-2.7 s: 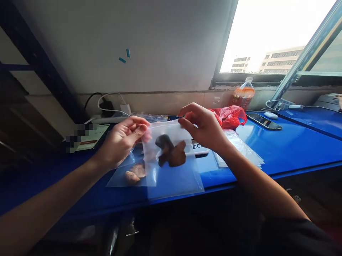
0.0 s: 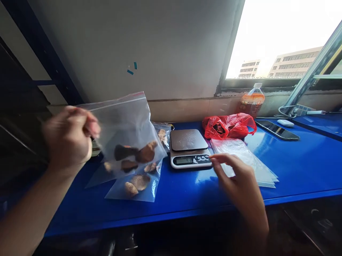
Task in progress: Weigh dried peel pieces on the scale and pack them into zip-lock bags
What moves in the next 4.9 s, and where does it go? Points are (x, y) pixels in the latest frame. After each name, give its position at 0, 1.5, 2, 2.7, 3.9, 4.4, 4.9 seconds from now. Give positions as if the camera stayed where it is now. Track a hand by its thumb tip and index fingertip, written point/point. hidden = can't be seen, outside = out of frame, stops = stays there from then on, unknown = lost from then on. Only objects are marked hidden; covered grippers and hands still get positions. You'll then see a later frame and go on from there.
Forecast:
clear zip-lock bag with peel pieces: (126, 135) (153, 142) (150, 135) stops
red plastic bag of dried peel: (228, 127) (228, 127) (228, 127) (237, 122) hidden (226, 128) (226, 128)
large dark peel piece: hidden hidden hidden hidden hidden (225, 117) (198, 130)
left hand: (89, 110)/(94, 123) (155, 133)/(157, 125) (204, 135)/(204, 132) (224, 130)/(233, 123) (180, 122)/(181, 122) (170, 143)/(172, 143) (209, 173)/(207, 159)
right hand: (214, 162)/(210, 161) (239, 123)/(237, 126) (233, 122)/(224, 110) (231, 126)/(221, 114) unknown

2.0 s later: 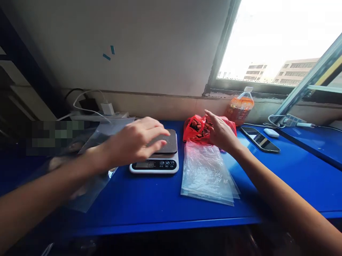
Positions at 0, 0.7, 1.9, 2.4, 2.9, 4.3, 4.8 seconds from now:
red plastic bag of dried peel: (206, 131) (217, 129) hidden (202, 135) stops
large dark peel piece: hidden hidden hidden (196, 125) (169, 135) (153, 144) (153, 144)
left hand: (165, 144)/(169, 139) (199, 137)/(210, 130) (141, 126)/(146, 125) (131, 147)/(136, 147) (167, 186)/(171, 169) (133, 144)/(139, 136) (134, 146)/(140, 136)

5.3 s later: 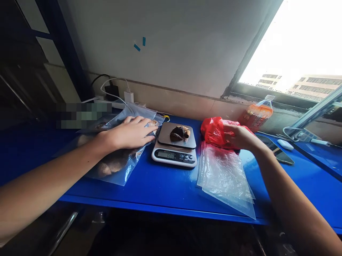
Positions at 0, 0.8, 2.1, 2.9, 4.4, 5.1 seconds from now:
large dark peel piece: (176, 134) (176, 134) (176, 134) (185, 131) hidden hidden
left hand: (153, 136)/(158, 128) (148, 131)/(153, 125) (157, 139)/(162, 132) (180, 134)/(180, 133) (177, 157)/(183, 161) (178, 159)/(183, 164)

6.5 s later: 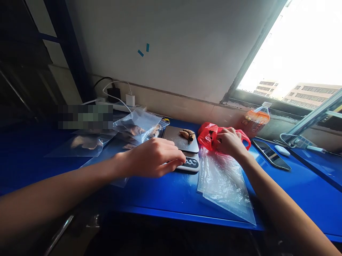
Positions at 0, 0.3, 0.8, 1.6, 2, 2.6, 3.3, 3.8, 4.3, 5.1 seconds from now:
red plastic bag of dried peel: (221, 138) (219, 136) (219, 134) (219, 137) (219, 137) (219, 137) (219, 137) (219, 137) (220, 135) (214, 136)
small pale peel piece: hidden hidden hidden (182, 144) (185, 146) (178, 142) (172, 139) (174, 142) stops
left hand: (180, 162)/(183, 167) (180, 160)/(182, 164) (179, 160)/(181, 163) (183, 151)/(185, 144) (183, 150)/(191, 139) (185, 151)/(188, 141) (172, 133)/(177, 128) (170, 136)/(172, 136) (172, 138)/(176, 138) (173, 140)/(177, 142)
right hand: (219, 139)/(219, 143) (212, 132)/(213, 140) (210, 132)/(204, 132) (185, 150)/(184, 141) (184, 151)/(181, 141) (182, 156)/(179, 144) (201, 138)/(196, 130) (220, 129)/(217, 132) (214, 140)/(204, 134) (219, 127)/(220, 122)

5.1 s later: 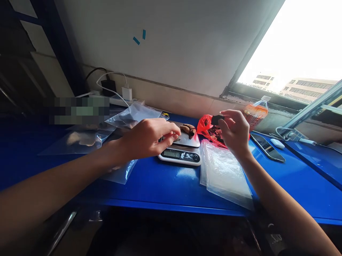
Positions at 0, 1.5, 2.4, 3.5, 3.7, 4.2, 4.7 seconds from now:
red plastic bag of dried peel: (215, 130) (223, 131) (223, 131) (226, 130) stops
left hand: (176, 135)/(179, 137) (177, 147)/(180, 149) (178, 148)/(181, 150) (175, 138)/(178, 139) stops
right hand: (220, 121)/(221, 116) (210, 134)/(210, 137) (218, 125)/(214, 128) (201, 131)/(195, 132) (228, 117)/(221, 117) (217, 130)/(214, 133) (217, 132)/(212, 132)

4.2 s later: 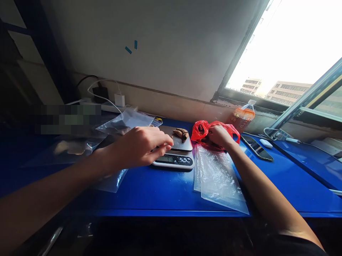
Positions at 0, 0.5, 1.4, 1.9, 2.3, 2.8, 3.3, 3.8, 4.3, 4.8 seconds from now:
right hand: (210, 134)/(208, 136) (210, 135)/(206, 135) (221, 131)/(220, 126) (213, 139)/(212, 143) (216, 143)/(214, 145) (221, 135)/(218, 130) (215, 139)/(214, 142) (214, 139)/(213, 141) (212, 139)/(212, 141) (216, 133)/(213, 138)

